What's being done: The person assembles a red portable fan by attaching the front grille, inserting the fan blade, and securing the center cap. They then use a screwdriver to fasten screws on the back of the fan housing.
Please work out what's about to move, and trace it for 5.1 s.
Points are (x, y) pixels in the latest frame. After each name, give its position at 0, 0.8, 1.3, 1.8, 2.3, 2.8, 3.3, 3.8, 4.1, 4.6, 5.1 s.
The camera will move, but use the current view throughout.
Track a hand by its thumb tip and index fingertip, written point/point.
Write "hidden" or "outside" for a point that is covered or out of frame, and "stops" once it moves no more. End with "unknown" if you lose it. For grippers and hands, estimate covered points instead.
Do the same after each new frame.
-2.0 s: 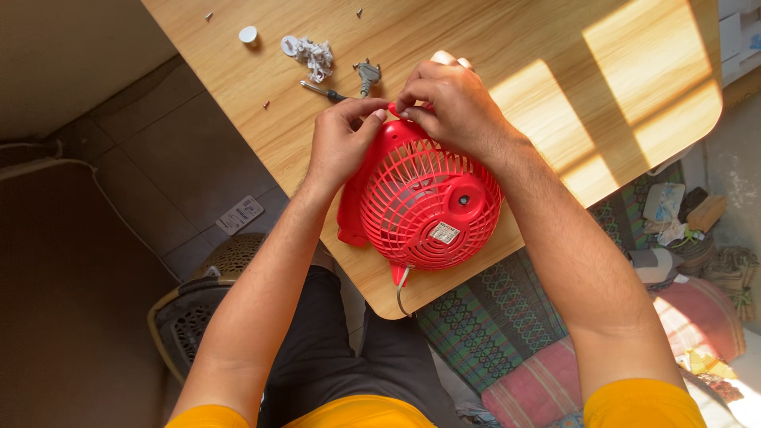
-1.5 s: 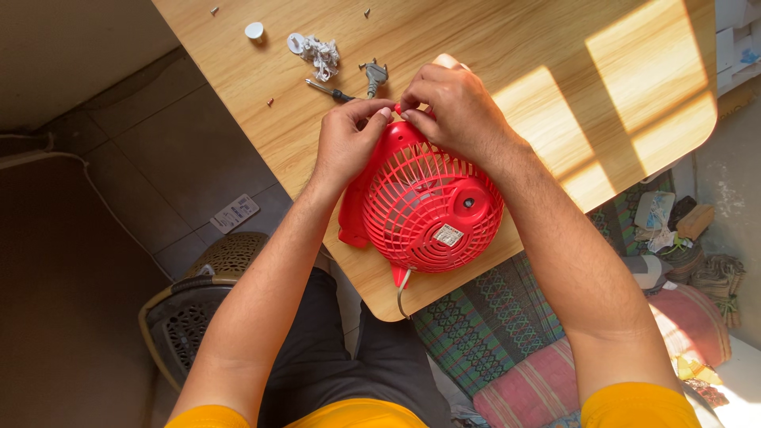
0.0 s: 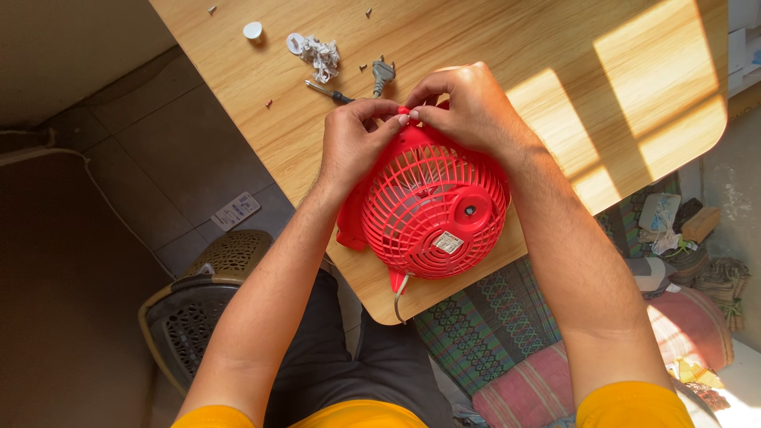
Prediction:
small metal screw: (369, 13) (369, 13) (369, 13) (369, 13) (369, 13) (369, 13) (369, 13) (369, 13) (362, 13) (456, 46) (513, 148)
small metal screw: (363, 67) (366, 66) (367, 66) (380, 50) (483, 105) (463, 117) hidden hidden hidden hidden hidden
left hand: (403, 118)/(398, 108) (402, 119)/(400, 109) (383, 129)/(383, 126) (371, 126)/(372, 122) (355, 118)/(346, 119) (427, 114)/(431, 83) (439, 106)/(444, 88) (358, 105)/(361, 87) (333, 124)/(336, 108) (388, 108)/(396, 90) (486, 112)/(498, 93)
right hand: (415, 112)/(409, 102) (371, 72)/(366, 57) (376, 61)/(369, 57) (383, 48)/(386, 39) (488, 105)/(489, 101) (467, 117)/(471, 108) (484, 109)/(485, 98) (430, 53)/(429, 32) (368, 18)/(365, 5) (464, 45)/(466, 43) (516, 152)/(517, 151)

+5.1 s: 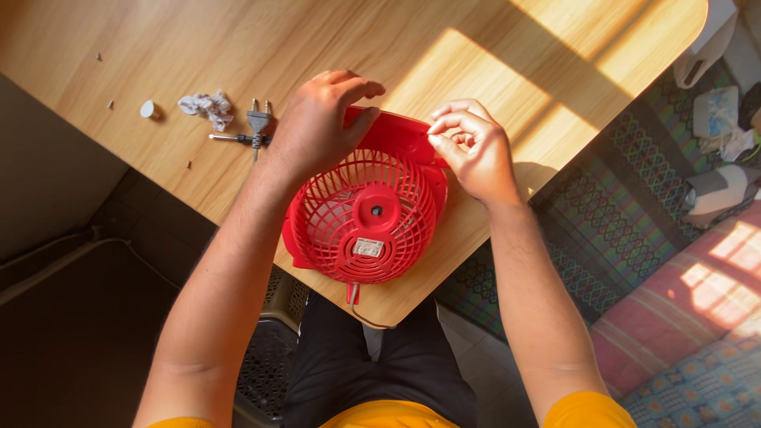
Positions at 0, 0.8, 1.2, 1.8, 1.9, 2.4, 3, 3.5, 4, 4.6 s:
black-handled screwdriver: (241, 139) (241, 139) (241, 139) (242, 139) (224, 145) (348, 68) (388, 143) (336, 139) stops
left hand: (372, 114)/(377, 90) (259, 110)/(262, 88) (190, 204)/(189, 188) (211, 208)/(209, 193) (216, 203)/(210, 188) (244, 189)/(230, 171) (287, 145)/(287, 123) (308, 136)/(315, 122) (311, 131)/(320, 118) (312, 130)/(320, 117)
right hand: (433, 137)/(432, 136) (441, 121)/(442, 107) (264, 151)/(249, 142) (248, 137)/(251, 129) (223, 153)/(227, 137) (351, 59)/(354, 56) (397, 144)/(383, 125) (327, 142)/(328, 135) stops

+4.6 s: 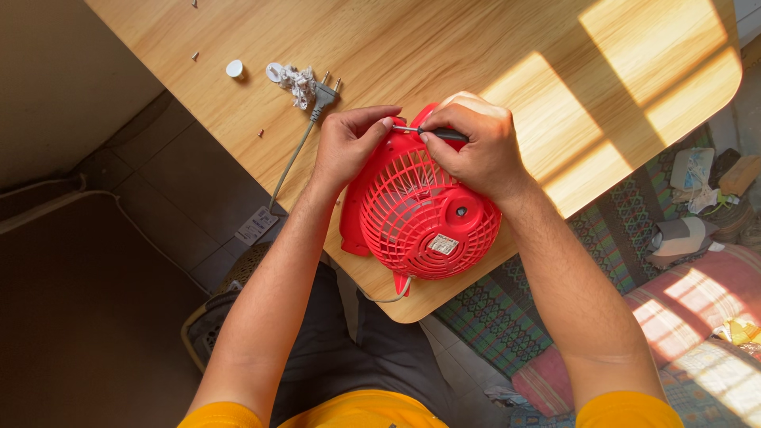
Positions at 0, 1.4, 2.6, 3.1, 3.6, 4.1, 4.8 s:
black-handled screwdriver: (434, 132) (419, 135) (423, 144) (412, 141) (405, 136) (409, 142) (417, 141)
right hand: (427, 133)/(430, 126) (409, 139)/(414, 126) (415, 147)/(417, 140) (402, 146)/(402, 130) (414, 147)/(403, 129) (401, 156)/(402, 132) (413, 144)/(417, 129)

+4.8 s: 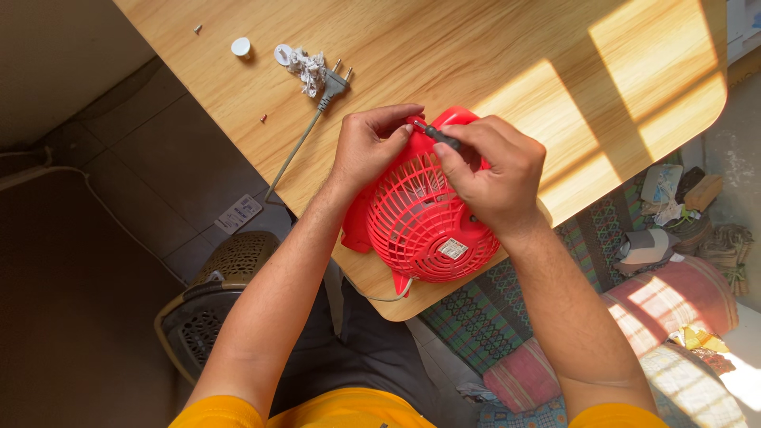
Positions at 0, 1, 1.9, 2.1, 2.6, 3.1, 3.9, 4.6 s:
right hand: (442, 142)/(448, 127) (441, 137)/(442, 126) (456, 147)/(463, 133) (460, 151)/(466, 135) (448, 143)/(452, 127) (437, 143)/(444, 130) (450, 117)/(474, 146) (441, 149)/(444, 127)

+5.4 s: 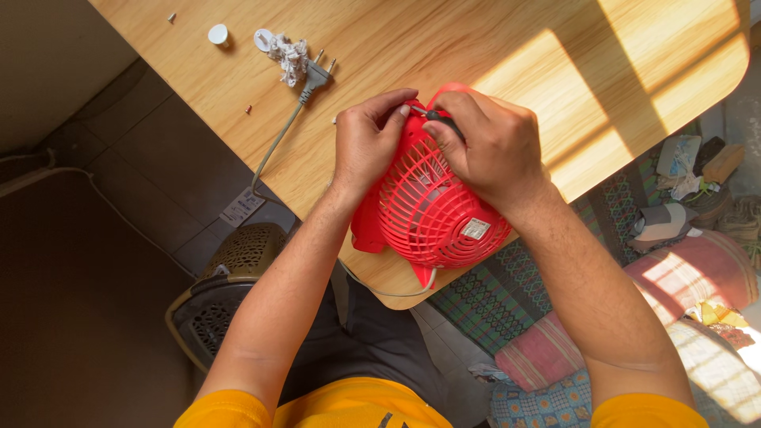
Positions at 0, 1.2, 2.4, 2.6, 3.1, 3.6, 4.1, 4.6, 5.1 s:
black-handled screwdriver: (440, 118) (498, 125) (479, 115) (477, 121) (469, 117) (478, 122) (470, 126) stops
left hand: (404, 107)/(411, 91) (450, 119)/(453, 86) (442, 116)/(442, 82) (440, 117)/(440, 86) stops
right hand: (427, 124)/(443, 112) (481, 119)/(496, 115) (485, 117)/(477, 106) (485, 117)/(496, 121) (467, 110)/(482, 109) (474, 125)/(483, 112) (442, 136)/(478, 127) (467, 137)/(472, 115) (467, 138)/(478, 127)

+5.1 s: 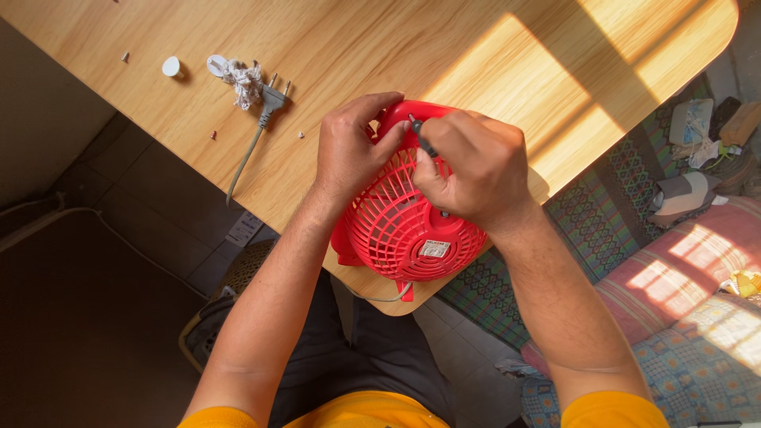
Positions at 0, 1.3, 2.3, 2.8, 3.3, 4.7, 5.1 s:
red portable fan: (413, 200) (415, 198) (419, 197) (419, 198) (420, 197) (425, 207) (427, 207)
black-handled screwdriver: (424, 139) (418, 130) (434, 133) (426, 128) (429, 137) (525, 157) (513, 155)
left hand: (405, 122)/(399, 93) (406, 123)/(400, 96) (404, 126)/(397, 98) (404, 128)/(397, 97) (400, 126)/(394, 98) (455, 149)/(462, 108) (456, 133)/(463, 115)
right hand: (423, 146)/(429, 135) (421, 157)/(422, 151) (425, 133)/(445, 132) (422, 135)/(429, 130) (417, 150)/(442, 139) (521, 154)/(538, 153) (503, 158)/(525, 152)

